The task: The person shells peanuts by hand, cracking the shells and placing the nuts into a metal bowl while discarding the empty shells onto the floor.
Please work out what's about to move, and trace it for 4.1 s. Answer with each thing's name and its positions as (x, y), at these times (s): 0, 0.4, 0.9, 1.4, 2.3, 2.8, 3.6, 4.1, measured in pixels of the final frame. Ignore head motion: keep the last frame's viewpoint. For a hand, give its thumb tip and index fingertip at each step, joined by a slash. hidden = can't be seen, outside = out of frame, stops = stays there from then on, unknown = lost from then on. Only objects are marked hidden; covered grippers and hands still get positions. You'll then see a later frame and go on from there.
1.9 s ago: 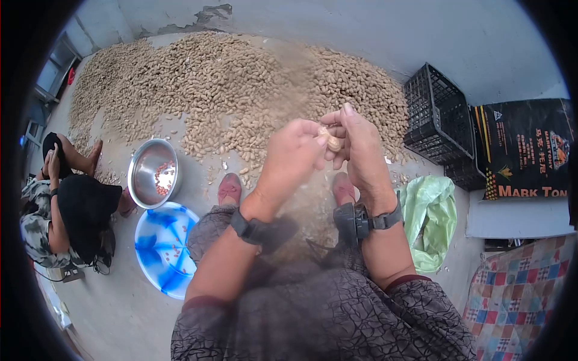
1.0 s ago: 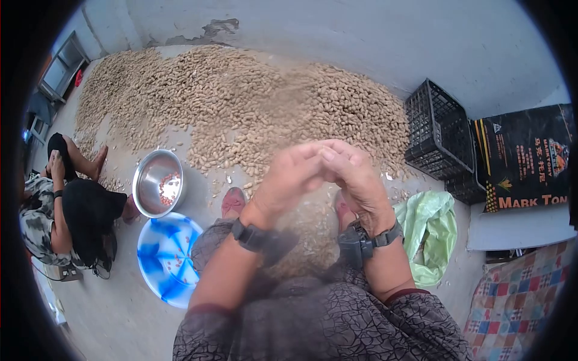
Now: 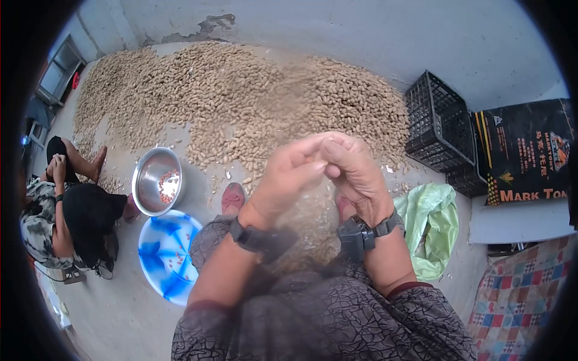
left hand: (334, 160)/(343, 139) (331, 169)/(338, 132) (315, 141)/(333, 135) (318, 143)/(329, 138) (300, 132)/(313, 142) (307, 138)/(318, 146) (267, 141)/(272, 141) (245, 129)/(254, 132)
right hand: (327, 145)/(307, 148) (319, 154)/(307, 149) (318, 144)/(307, 145) (320, 136)/(319, 147) (325, 142)/(326, 146) (318, 142)/(317, 145) (313, 177)/(313, 176) (318, 180)/(320, 182)

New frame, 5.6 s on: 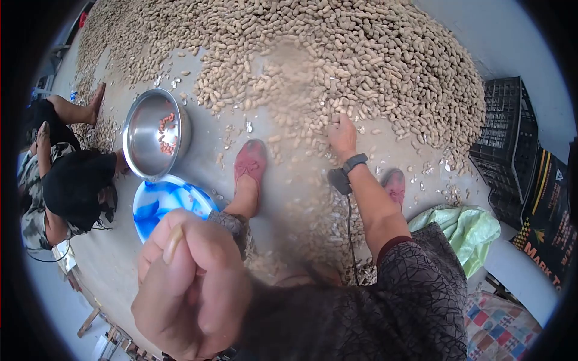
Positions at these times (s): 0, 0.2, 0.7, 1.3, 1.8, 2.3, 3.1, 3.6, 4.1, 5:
handful of unshelled peanuts: hidden (342, 131) (354, 130) (401, 295) (473, 313) (449, 332) (449, 322) hidden hidden hidden
peanut pod: hidden hidden hidden hidden (489, 303) (469, 318) (464, 325) (458, 356) (466, 340) (477, 311)
left hand: (171, 225)/(196, 246) (166, 233)/(196, 252) (174, 257)/(220, 278) outside/(406, 290) (402, 353)/(430, 306) (455, 337)/(489, 294) outside/(471, 345) (463, 359)/(479, 326) outside/(448, 338) (469, 314)/(482, 301)
right hand: (327, 127)/(333, 119) (343, 122)/(343, 120) (365, 114)/(354, 111) (433, 275)/(401, 272) (506, 297)/(495, 301) (492, 311)/(488, 303) (482, 301)/(477, 288) outside/(446, 351) outside/(446, 357) (484, 321)/(473, 309)

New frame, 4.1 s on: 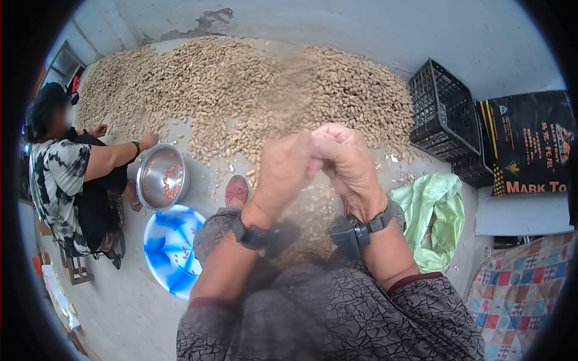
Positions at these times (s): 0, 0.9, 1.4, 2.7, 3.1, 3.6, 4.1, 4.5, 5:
peanut pod: (312, 130) (316, 124) (321, 130) (315, 125) (315, 126) (315, 126) (316, 127) (322, 130) (330, 136)
left hand: (305, 130)/(325, 153) (307, 124)/(317, 121) (315, 129)/(319, 129) (307, 123)/(310, 127) (324, 136)/(319, 138) (309, 133)/(310, 141) (305, 122)/(311, 130) (323, 124)/(327, 137) (321, 124)/(330, 139)
right hand: (313, 137)/(312, 143) (325, 125)/(321, 130) (326, 133)/(324, 130) (320, 128)/(315, 131) (335, 134)/(330, 141) (330, 139)/(328, 146) (331, 130)/(330, 138) (329, 129)/(329, 134) (342, 133)/(335, 138)

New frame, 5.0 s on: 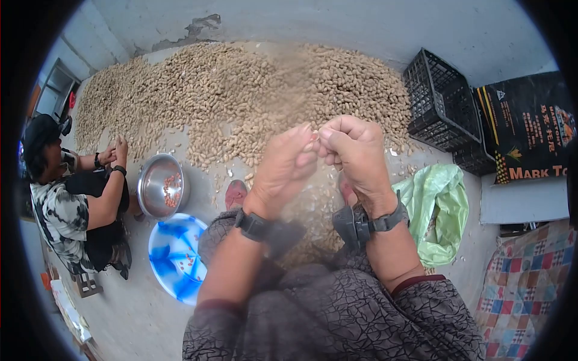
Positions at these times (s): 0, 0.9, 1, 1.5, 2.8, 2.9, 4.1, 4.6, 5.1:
peanut pod: (315, 136) (305, 128) (307, 130) (319, 130) hidden hidden (347, 206) hidden hidden
left hand: (305, 125)/(315, 140) (288, 117)/(309, 126) (292, 116)/(310, 131) (294, 122)/(312, 132) (313, 132)/(315, 134) (315, 133)/(315, 138) (312, 198)/(323, 201) (360, 215)/(363, 222) (383, 182)/(382, 188)
right hand: (326, 132)/(321, 138) (304, 136)/(306, 140) (309, 140)/(316, 143) (321, 132)/(325, 134) (319, 143)/(316, 147) (321, 146)/(317, 150) (355, 206)/(351, 205) (373, 221)/(372, 222) (387, 189)/(388, 191)

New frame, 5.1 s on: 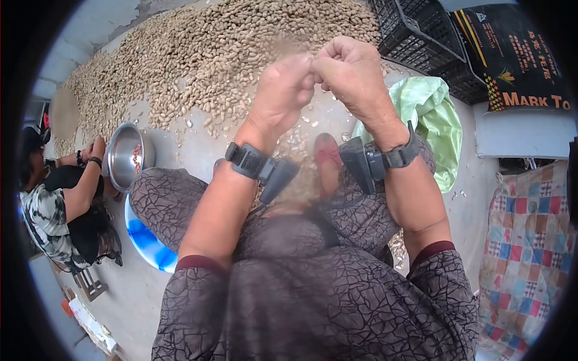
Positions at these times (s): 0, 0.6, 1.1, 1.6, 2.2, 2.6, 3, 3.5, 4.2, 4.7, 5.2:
left hand: (310, 55)/(312, 64) (271, 68)/(275, 76) (280, 118)/(276, 117) (278, 116)/(279, 113) (275, 121)/(276, 125) (276, 128)/(272, 127) (268, 123)/(267, 122) (280, 136)/(278, 134) (280, 99)/(285, 102) (276, 82)/(289, 86) (249, 43)/(258, 51)
right hand: (315, 60)/(319, 64) (335, 50)/(337, 62) (329, 53)/(331, 61) (305, 52)/(315, 59) (307, 51)/(316, 60) (309, 58)/(318, 63) (319, 62)/(324, 62) (323, 64)/(327, 65) (326, 69)/(332, 71) (334, 70)/(337, 76) (325, 68)/(327, 75)

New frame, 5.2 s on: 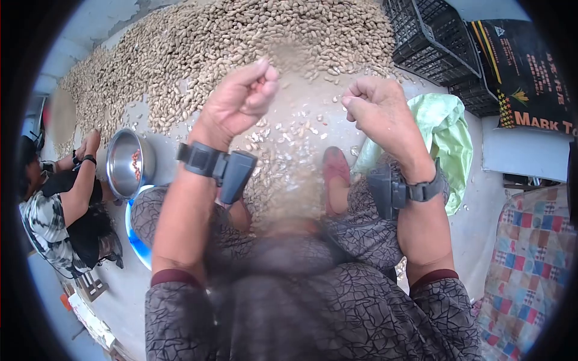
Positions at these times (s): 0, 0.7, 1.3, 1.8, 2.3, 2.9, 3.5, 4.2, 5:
handful of unshelled peanuts: hidden hidden hidden (239, 67) (263, 110) (241, 138) (232, 111) hidden hidden
peanut pod: hidden hidden hidden (217, 51) (233, 92) (205, 116) (206, 80) (221, 67) hidden
left hand: (259, 60)/(270, 72) (143, 52)/(153, 53) (137, 51)/(151, 45) (161, 57)/(182, 55) (92, 191)/(101, 189) (80, 187)/(87, 164) (201, 82)/(214, 68) (212, 65)/(242, 51) (236, 73)/(267, 52)
right hand: (350, 99)/(350, 105) (318, 106)/(326, 113) (301, 113)/(303, 115) (221, 39)/(216, 47) (243, 81)/(231, 89) (215, 111)/(206, 112) (209, 76)/(208, 85) (201, 80)/(201, 74) (236, 57)/(227, 75)

